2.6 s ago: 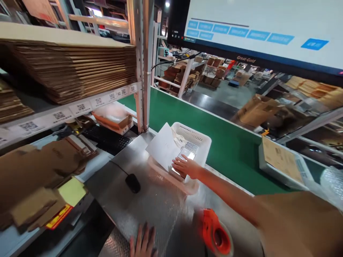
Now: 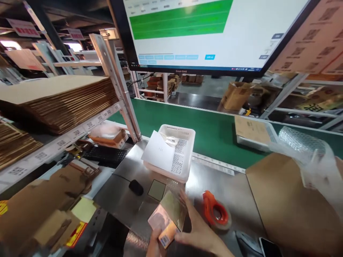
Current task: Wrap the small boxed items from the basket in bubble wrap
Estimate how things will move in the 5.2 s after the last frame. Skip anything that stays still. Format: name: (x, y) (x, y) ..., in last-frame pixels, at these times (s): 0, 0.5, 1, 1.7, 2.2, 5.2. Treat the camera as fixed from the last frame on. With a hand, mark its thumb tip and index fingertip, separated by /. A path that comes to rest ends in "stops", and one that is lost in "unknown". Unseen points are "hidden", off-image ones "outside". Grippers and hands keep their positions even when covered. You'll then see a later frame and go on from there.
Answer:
small gold box: (169, 216) (171, 215) (173, 215) (172, 213) (176, 215) (171, 200)
right hand: (174, 242)/(179, 192) (177, 239)/(171, 218) (178, 235)/(176, 201) (178, 229)/(172, 215) (180, 231)/(180, 203) (169, 202)/(170, 194)

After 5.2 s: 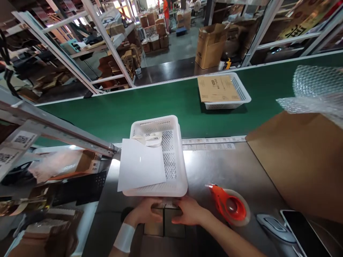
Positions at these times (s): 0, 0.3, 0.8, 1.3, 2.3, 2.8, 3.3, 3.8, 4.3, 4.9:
small gold box: (154, 221) (153, 229) (152, 248) (154, 244) (155, 250) (153, 243) (148, 239) (156, 251) (165, 237) (158, 242)
small gold box: (174, 222) (174, 230) (177, 243) (175, 245) (178, 239) (177, 243) (175, 239) (178, 234) (176, 233) (174, 231)
left hand: (160, 222)/(163, 205) (156, 245)/(161, 220) outside/(160, 239) outside/(170, 245) outside/(158, 246) outside/(142, 229) outside/(138, 222) outside/(156, 229) outside/(169, 215) outside/(166, 223)
right hand: (173, 223)/(172, 208) (172, 251)/(170, 221) outside/(172, 244) (179, 250)/(172, 245) outside/(173, 224) (173, 245)/(161, 242) (186, 250)/(161, 243) (186, 255)/(175, 220) unknown

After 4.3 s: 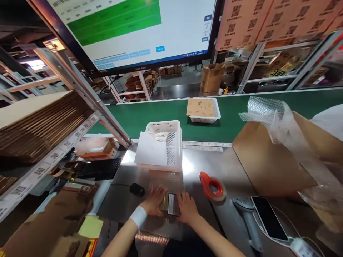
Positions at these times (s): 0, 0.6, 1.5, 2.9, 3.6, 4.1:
small gold box: (162, 202) (157, 203) hidden hidden (145, 215) hidden
small gold box: (170, 205) (169, 205) (168, 208) (168, 212) (169, 221) hidden
bubble wrap sheet: (159, 220) (159, 220) (162, 194) (157, 205) (151, 219) (162, 193)

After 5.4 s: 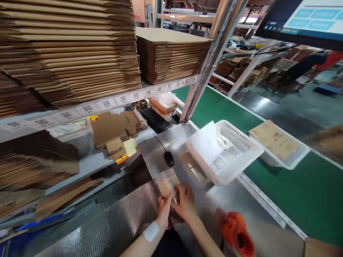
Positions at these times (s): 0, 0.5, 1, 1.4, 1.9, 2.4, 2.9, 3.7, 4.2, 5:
bubble wrap sheet: (170, 188) (188, 182) (186, 185) (186, 185) (182, 188) (184, 184) (172, 195) (185, 184) (180, 191) (170, 195)
right hand: (173, 199)/(177, 186) (191, 191)/(196, 176) (188, 193)/(193, 178) (189, 188)/(194, 174) (182, 201)/(181, 184) (187, 195)/(186, 181) (174, 210)/(169, 192) (186, 194)/(191, 179) (183, 191)/(185, 180) (170, 207)/(171, 185)

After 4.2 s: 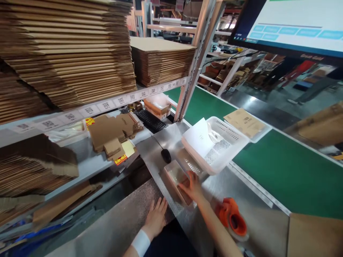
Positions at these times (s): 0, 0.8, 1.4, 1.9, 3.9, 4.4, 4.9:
bubble wrap sheet: (178, 184) (170, 188) (184, 178) (187, 176) hidden hidden (182, 181)
right hand: (181, 183)/(183, 174) (170, 199)/(170, 179) (184, 186)/(183, 171) (188, 182)/(190, 166) unknown

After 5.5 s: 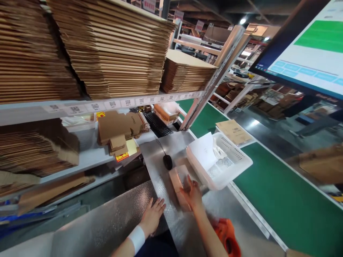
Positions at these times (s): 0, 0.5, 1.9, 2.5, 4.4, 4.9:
bubble wrap sheet: (183, 187) (174, 190) (175, 195) (184, 186) (192, 190) (192, 190)
thin black utility knife: outside outside outside outside hidden (183, 177)
left hand: (160, 219)/(166, 205) (160, 220)/(163, 207) (157, 213)/(161, 204) (158, 217)/(164, 203) (163, 197)/(164, 183) (162, 196)/(163, 182)
right hand: (182, 188)/(188, 176) (173, 196)/(175, 183) (174, 205)/(172, 189) (184, 199)/(186, 179) unknown

